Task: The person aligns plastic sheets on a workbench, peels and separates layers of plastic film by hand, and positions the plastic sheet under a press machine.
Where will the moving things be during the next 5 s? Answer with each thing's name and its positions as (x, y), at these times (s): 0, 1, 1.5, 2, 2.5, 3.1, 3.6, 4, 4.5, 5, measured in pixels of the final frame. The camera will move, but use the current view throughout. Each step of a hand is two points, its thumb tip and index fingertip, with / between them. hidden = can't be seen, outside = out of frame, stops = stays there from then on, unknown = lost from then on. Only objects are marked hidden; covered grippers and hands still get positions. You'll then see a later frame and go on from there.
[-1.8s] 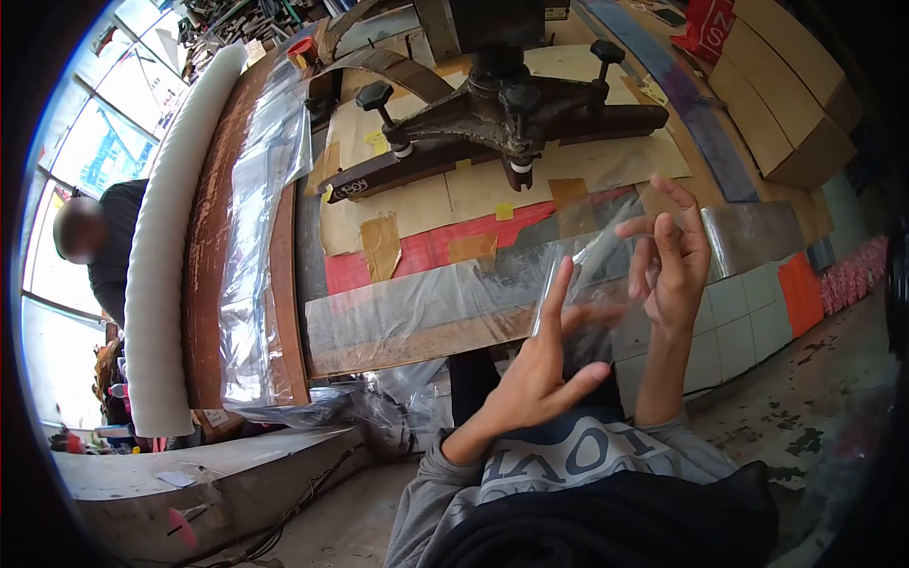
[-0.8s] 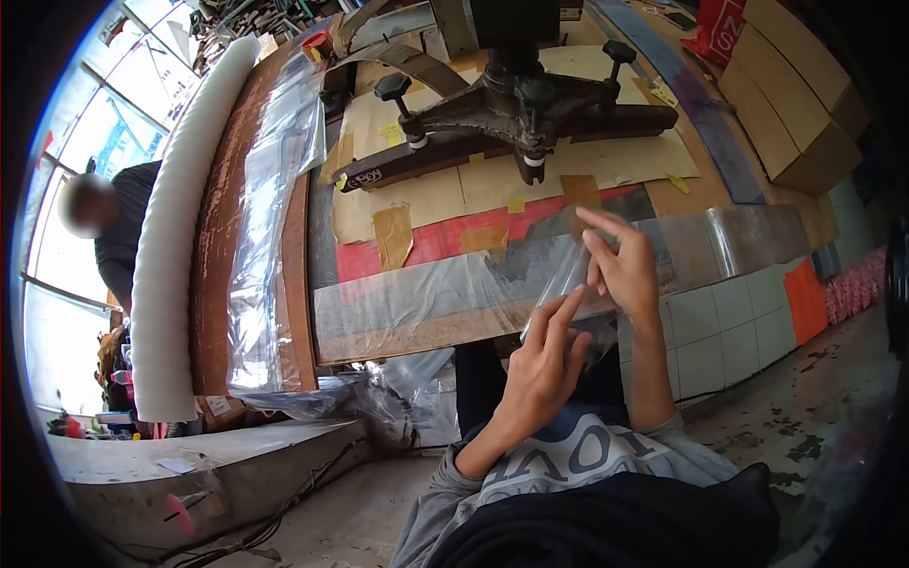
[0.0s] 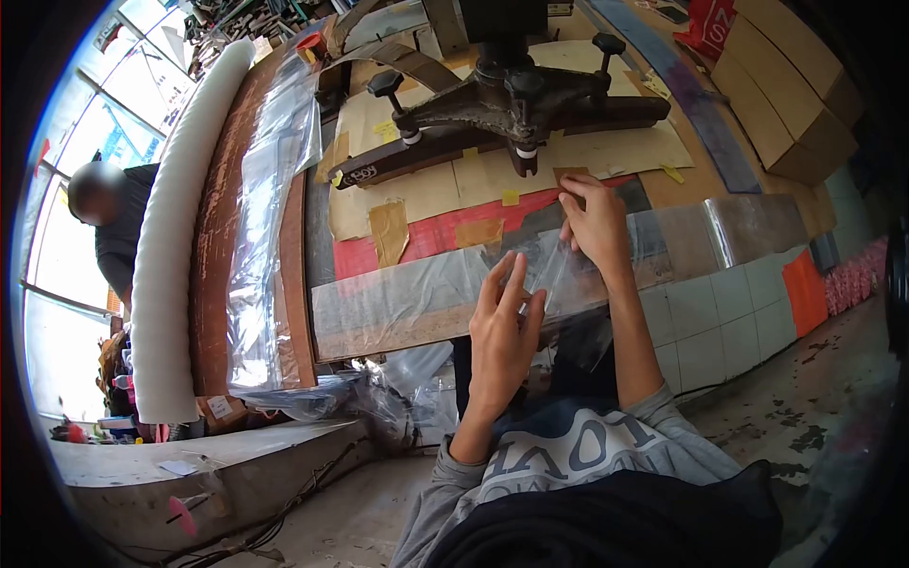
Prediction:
small clear plastic film piece: (557, 277) (554, 272) (555, 270) (553, 269) (556, 264) stops
left hand: (539, 294)/(524, 257) (528, 266)/(511, 234) stops
right hand: (562, 194)/(561, 183) (557, 195)/(561, 184) (557, 193)/(559, 180) (557, 193)/(559, 179) (561, 207)/(561, 183) (572, 227)/(570, 206) stops

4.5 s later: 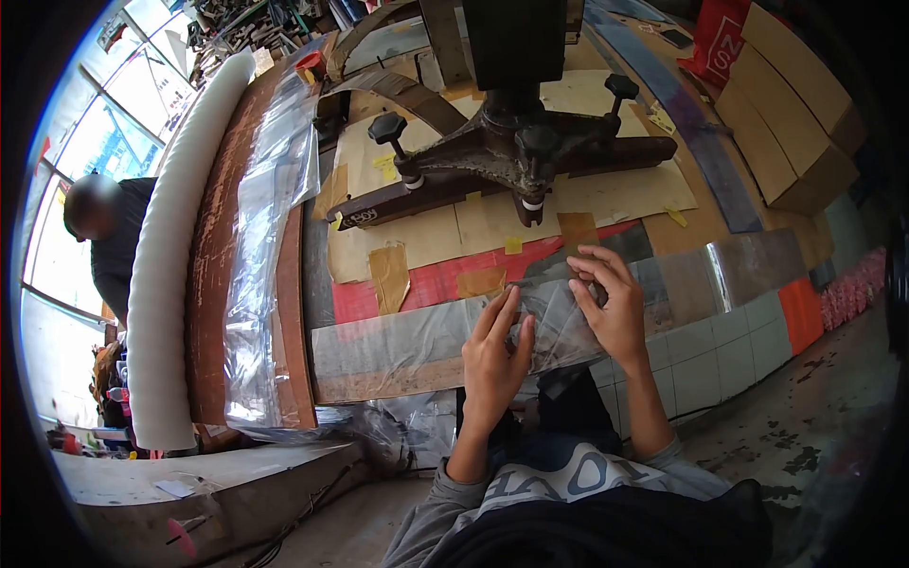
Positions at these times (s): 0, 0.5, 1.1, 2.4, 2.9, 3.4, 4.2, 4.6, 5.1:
small clear plastic film piece: (554, 312) (555, 313) (561, 322) (574, 314) (570, 315) (565, 309) (550, 301) stops
left hand: (529, 318)/(516, 287) (530, 318)/(518, 288) (528, 326)/(524, 295) (548, 378)/(563, 357) (548, 370)/(561, 354) (532, 327)/(534, 302) (495, 262)/(497, 226) (505, 258)/(499, 225) (508, 256)/(496, 227)
right hand: (574, 283)/(573, 260) (574, 283)/(573, 259) (585, 282)/(580, 262) (574, 233)/(571, 210) (576, 240)/(571, 230) (555, 265)/(551, 231) (554, 256)/(544, 224) stops

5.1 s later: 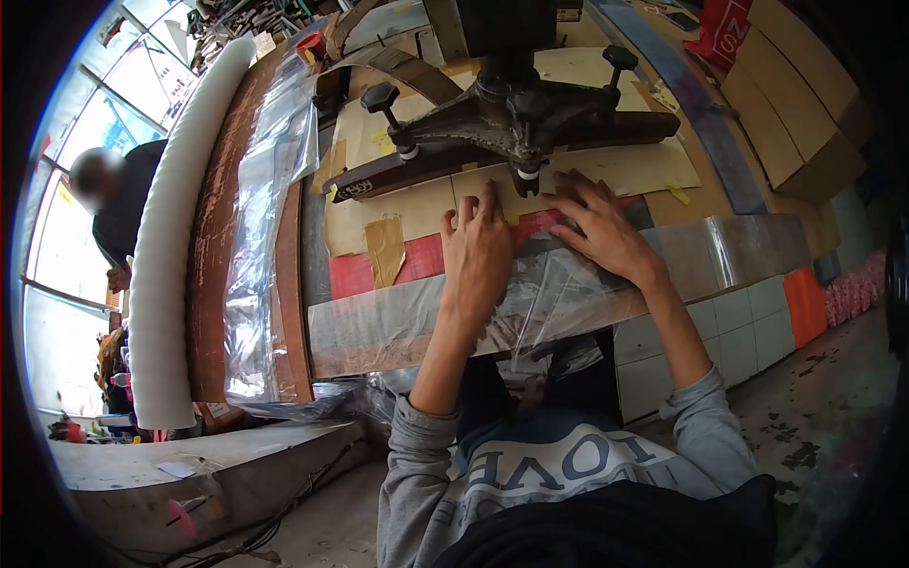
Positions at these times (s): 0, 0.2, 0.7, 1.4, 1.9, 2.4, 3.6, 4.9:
left hand: (504, 228)/(492, 198) (501, 229)/(490, 196) (496, 231)/(492, 187) (495, 231)/(484, 190) (495, 233)/(485, 191) (496, 233)/(485, 193) (488, 222)/(483, 183) (484, 217)/(480, 176)

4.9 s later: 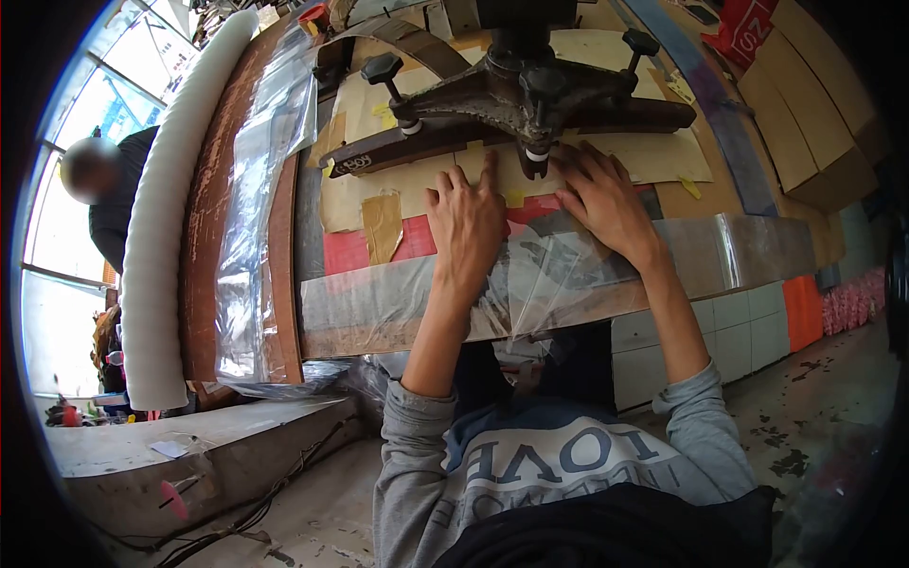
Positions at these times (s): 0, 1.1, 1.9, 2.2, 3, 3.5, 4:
left hand: (488, 197)/(485, 154) (492, 188)/(488, 150) (500, 190)/(493, 156) (500, 190)/(497, 153) (498, 192)/(493, 153) (497, 190)/(495, 153) (510, 228)/(493, 186)

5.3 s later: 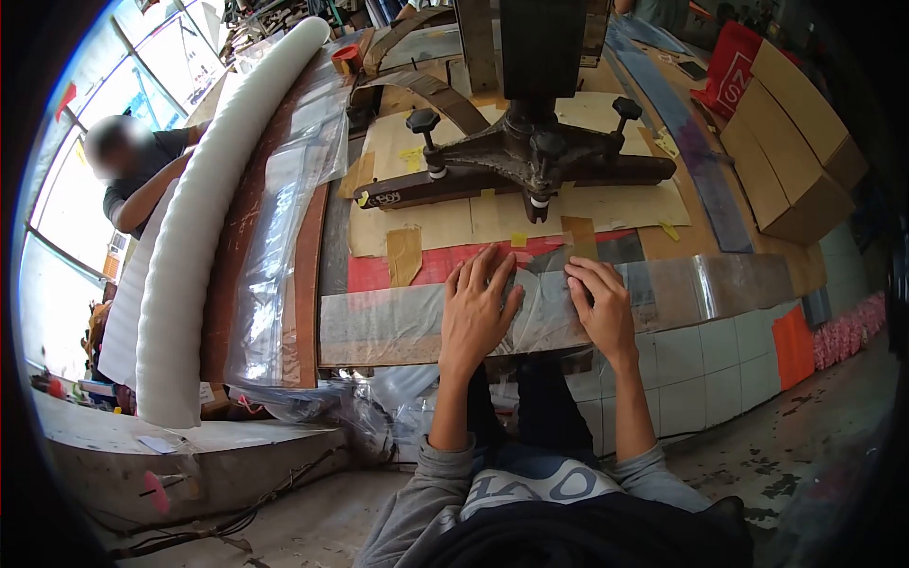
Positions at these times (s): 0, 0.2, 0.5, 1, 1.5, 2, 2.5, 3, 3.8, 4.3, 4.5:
small clear plastic film piece: (543, 305) (543, 304) (543, 302) (543, 302) (544, 303) (540, 307) (553, 312) (551, 304) (547, 310) (549, 316) (580, 317)

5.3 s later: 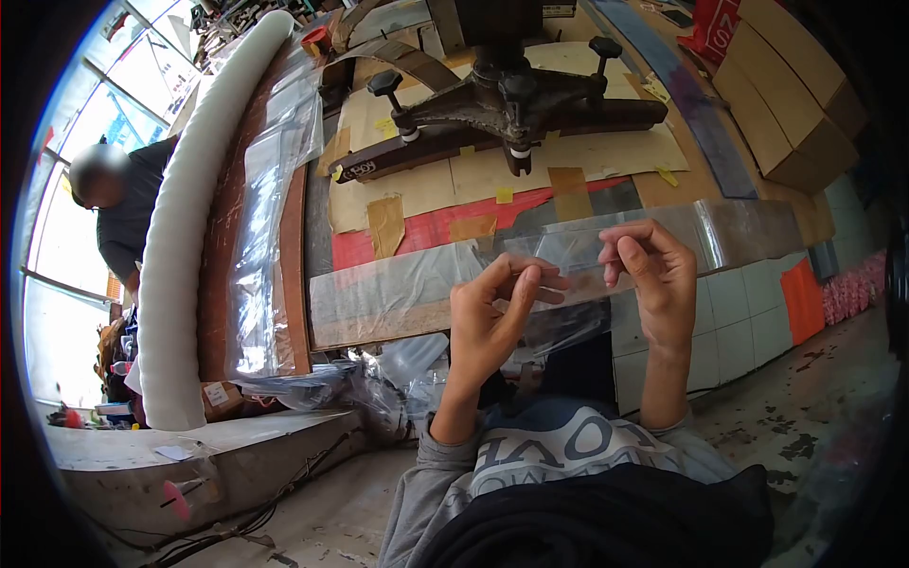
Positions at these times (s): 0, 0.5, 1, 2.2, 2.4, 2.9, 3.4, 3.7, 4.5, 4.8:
small clear plastic film piece: (568, 277) (557, 292) (553, 283) (536, 274) (538, 273) (538, 270) (541, 264) (552, 263) (551, 267) (545, 264)
left hand: (529, 264)/(547, 270) (500, 276)/(534, 290) (451, 340)/(461, 314) (478, 262)/(471, 243) (478, 263)/(472, 241) (478, 262)/(474, 241) (480, 260)/(469, 239) (456, 264)/(433, 246) (344, 294)/(322, 298) (378, 276)/(362, 279)
right hand: (621, 238)/(601, 237) (639, 229)/(584, 249) (602, 256)/(580, 272) (500, 259)/(501, 238) (503, 257)/(503, 242) (503, 257)/(503, 239) (502, 257)/(503, 237) (501, 259)/(500, 237) (500, 261)/(498, 238) (485, 264)/(482, 230)

